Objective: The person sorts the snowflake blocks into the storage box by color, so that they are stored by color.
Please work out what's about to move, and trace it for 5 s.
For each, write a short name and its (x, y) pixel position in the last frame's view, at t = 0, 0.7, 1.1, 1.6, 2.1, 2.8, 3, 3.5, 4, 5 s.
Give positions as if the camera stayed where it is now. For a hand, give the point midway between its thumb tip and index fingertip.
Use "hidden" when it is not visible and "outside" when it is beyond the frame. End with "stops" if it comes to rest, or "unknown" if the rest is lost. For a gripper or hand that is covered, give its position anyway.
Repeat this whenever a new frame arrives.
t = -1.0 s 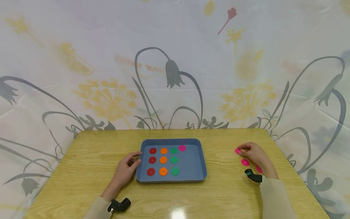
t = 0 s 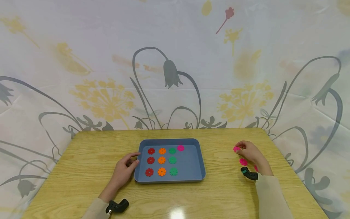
pink snowflake block: (237, 149) (233, 147) (221, 143) (203, 145) (189, 147) (182, 151) (183, 154) stops
right hand: (237, 148) (233, 143) (222, 141) (204, 143) (190, 146) (184, 149) (185, 151) (184, 151) (184, 150) (198, 141)

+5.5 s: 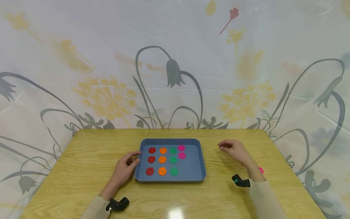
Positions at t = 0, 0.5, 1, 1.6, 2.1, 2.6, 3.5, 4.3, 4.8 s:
pink snowflake block: (244, 163) (244, 163) (244, 163) (243, 162) (244, 161) (242, 157) (217, 155) (198, 153) (188, 157)
right hand: (220, 146) (238, 155) (244, 160) (244, 162) (244, 160) (243, 154) (219, 153) (199, 151) (190, 153)

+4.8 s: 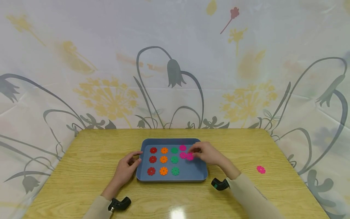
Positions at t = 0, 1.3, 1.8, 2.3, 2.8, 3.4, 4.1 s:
pink snowflake block: (190, 156) (184, 161) stops
right hand: (192, 153) (185, 157) (185, 158) (188, 151) (215, 144) (249, 158) (259, 166)

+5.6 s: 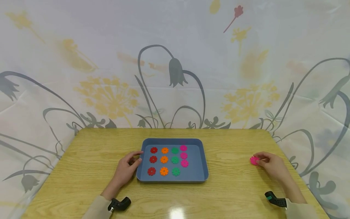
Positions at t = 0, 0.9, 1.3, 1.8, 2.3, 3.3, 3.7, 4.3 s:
pink snowflake block: (254, 161) (232, 154) (219, 154) (206, 157) (194, 163) (186, 171) (186, 173) (186, 175)
right hand: (255, 158) (234, 152) (222, 153) (207, 157) (196, 161) (187, 166) (188, 168) (188, 162)

